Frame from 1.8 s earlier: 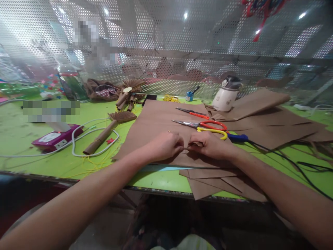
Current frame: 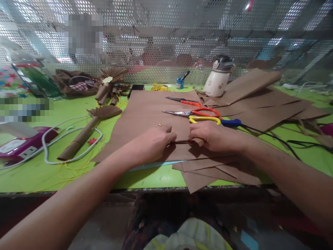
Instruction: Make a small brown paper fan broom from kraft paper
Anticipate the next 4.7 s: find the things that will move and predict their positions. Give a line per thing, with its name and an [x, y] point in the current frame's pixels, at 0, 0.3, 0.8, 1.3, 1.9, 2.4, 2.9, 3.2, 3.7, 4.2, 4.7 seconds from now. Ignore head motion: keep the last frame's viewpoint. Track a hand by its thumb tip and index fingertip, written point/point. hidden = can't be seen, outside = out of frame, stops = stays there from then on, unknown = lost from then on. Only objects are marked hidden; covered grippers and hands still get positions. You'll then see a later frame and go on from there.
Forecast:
pleated brown kraft paper strip: [182, 142] [181, 143] [179, 138] [181, 136] [181, 137] [181, 136] [182, 136] [182, 135] [183, 132] [187, 124] [186, 127]
small curled brown kraft paper piece: [198, 141] [194, 148] [191, 144] [199, 128] [199, 124] [202, 123] [199, 129] [202, 124] [207, 115] [217, 109] [221, 108]
left hand: [173, 144]/[171, 145] [172, 145]/[170, 147] [181, 136]/[175, 151] [182, 136]/[181, 147] [178, 139]/[176, 148] [180, 137]/[177, 147] [184, 137]/[184, 141] [178, 137]/[172, 145] [176, 137]/[169, 143] [179, 134]/[175, 142] [180, 134]/[175, 142]
right hand: [197, 140]/[196, 146] [192, 152]/[197, 147] [191, 140]/[192, 144] [188, 134]/[187, 133] [187, 133]/[195, 140] [188, 131]/[191, 136] [183, 136]/[187, 139] [186, 133]/[194, 139] [193, 126]/[197, 130] [198, 126]/[186, 117] [205, 116]/[193, 112]

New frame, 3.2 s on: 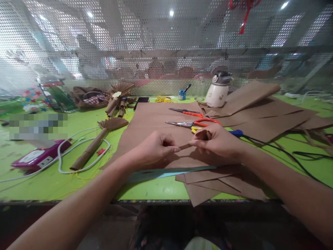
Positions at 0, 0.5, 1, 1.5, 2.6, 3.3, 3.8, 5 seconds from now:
pleated brown kraft paper strip: [185, 147] [185, 143] [189, 137] [188, 139] [181, 144] [181, 153] [182, 152] [185, 153]
small curled brown kraft paper piece: [203, 135] [208, 128] [216, 123] [219, 122] [197, 141] [193, 147] [191, 147] [196, 152]
left hand: [181, 148]/[175, 155] [179, 148]/[173, 154] [181, 146]/[178, 153] [182, 146]/[178, 154] [180, 135]/[185, 140] [176, 150]/[175, 153] [180, 152]/[180, 153] [178, 154]/[177, 157]
right hand: [189, 144]/[197, 151] [194, 138]/[199, 141] [198, 139]/[187, 130] [205, 130]/[193, 126] [188, 150]/[195, 154] [186, 153]/[190, 154] [184, 152]/[187, 154] [194, 154]/[196, 157]

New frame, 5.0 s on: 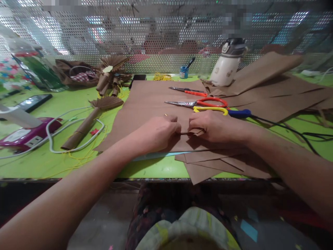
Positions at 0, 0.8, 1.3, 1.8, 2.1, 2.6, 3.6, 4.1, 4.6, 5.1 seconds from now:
pleated brown kraft paper strip: [185, 133] [184, 133] [184, 133] [185, 135] [185, 135] [185, 134] [183, 116] [187, 114] [184, 118] [182, 121]
small curled brown kraft paper piece: [197, 132] [192, 135] [195, 136] [199, 139] [197, 143] [196, 143] [209, 110] [215, 101] stops
left hand: [177, 134]/[176, 137] [182, 134]/[179, 134] [177, 134]/[175, 138] [178, 137]/[177, 137] [177, 138]/[176, 137] [177, 138]/[176, 139] [180, 121]/[180, 129] [183, 120]/[180, 129] [185, 119]/[184, 129] [185, 120]/[183, 130]
right hand: [195, 134]/[196, 138] [190, 133]/[191, 134] [192, 138]/[194, 137] [196, 146]/[200, 139] [200, 140]/[201, 140] [200, 138]/[199, 139] [200, 112]/[190, 107] [198, 114]/[189, 102] [194, 111]/[189, 106] [194, 110]/[189, 101]

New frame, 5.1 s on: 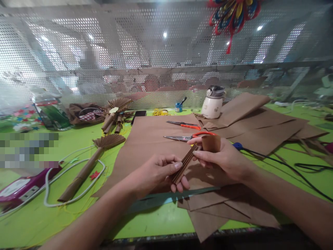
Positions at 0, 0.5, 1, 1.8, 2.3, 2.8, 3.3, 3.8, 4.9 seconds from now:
pleated brown kraft paper strip: [184, 165] [184, 168] [184, 170] [184, 160] [184, 160] [184, 164] [182, 167] [183, 165] [179, 172]
small curled brown kraft paper piece: [211, 144] [210, 143] [210, 145] [210, 147] [210, 149] [210, 151] [210, 148] [210, 147] [204, 152]
left hand: [187, 165]/[186, 174] [187, 168]/[185, 176] [187, 164]/[184, 173] [185, 164]/[185, 167] [185, 165]/[186, 170] [184, 164]/[187, 175] [185, 162]/[187, 174] [181, 161]/[182, 165] [184, 161]/[177, 165]
right hand: [194, 153]/[188, 143] [193, 154]/[190, 149] [193, 155]/[191, 151] [195, 158]/[189, 150] [194, 158]/[190, 152] [194, 158]/[190, 152] [194, 157]/[190, 152] [193, 156]/[191, 153] [191, 162]/[184, 149]

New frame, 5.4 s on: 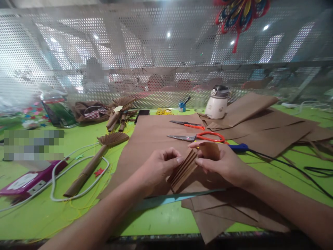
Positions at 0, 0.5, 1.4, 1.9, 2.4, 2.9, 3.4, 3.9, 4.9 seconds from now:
pleated brown kraft paper strip: [183, 171] [183, 169] [182, 169] [182, 169] [185, 174] [185, 178] [186, 176] [188, 175] [186, 178]
left hand: [190, 160]/[181, 163] [187, 158]/[179, 162] [188, 158]/[179, 161] [188, 157]/[179, 161] [191, 162]/[191, 160] [190, 164]/[194, 165] [190, 162]/[184, 164] [195, 174]/[186, 161] [195, 173]/[192, 167]

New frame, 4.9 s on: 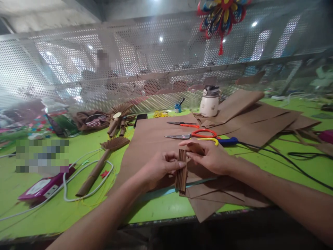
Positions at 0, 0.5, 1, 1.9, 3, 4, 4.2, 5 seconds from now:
pleated brown kraft paper strip: [181, 171] [176, 161] [175, 155] [168, 148] [143, 139] stops
small curled brown kraft paper piece: [196, 148] [205, 129] [193, 144] hidden hidden hidden hidden hidden
scissors with yellow and red handles: [191, 138] [191, 138] [191, 138] [191, 138] [187, 150] [186, 150] [186, 150] [186, 153]
left hand: [188, 165]/[186, 161] [180, 155]/[179, 153] [178, 151]/[184, 146] [170, 144]/[170, 145] [144, 133]/[145, 133] stops
right hand: [188, 154]/[180, 146] [194, 137]/[192, 131] [191, 135]/[180, 142] [198, 142]/[191, 137] [185, 164]/[183, 146] [185, 165]/[182, 148] stops

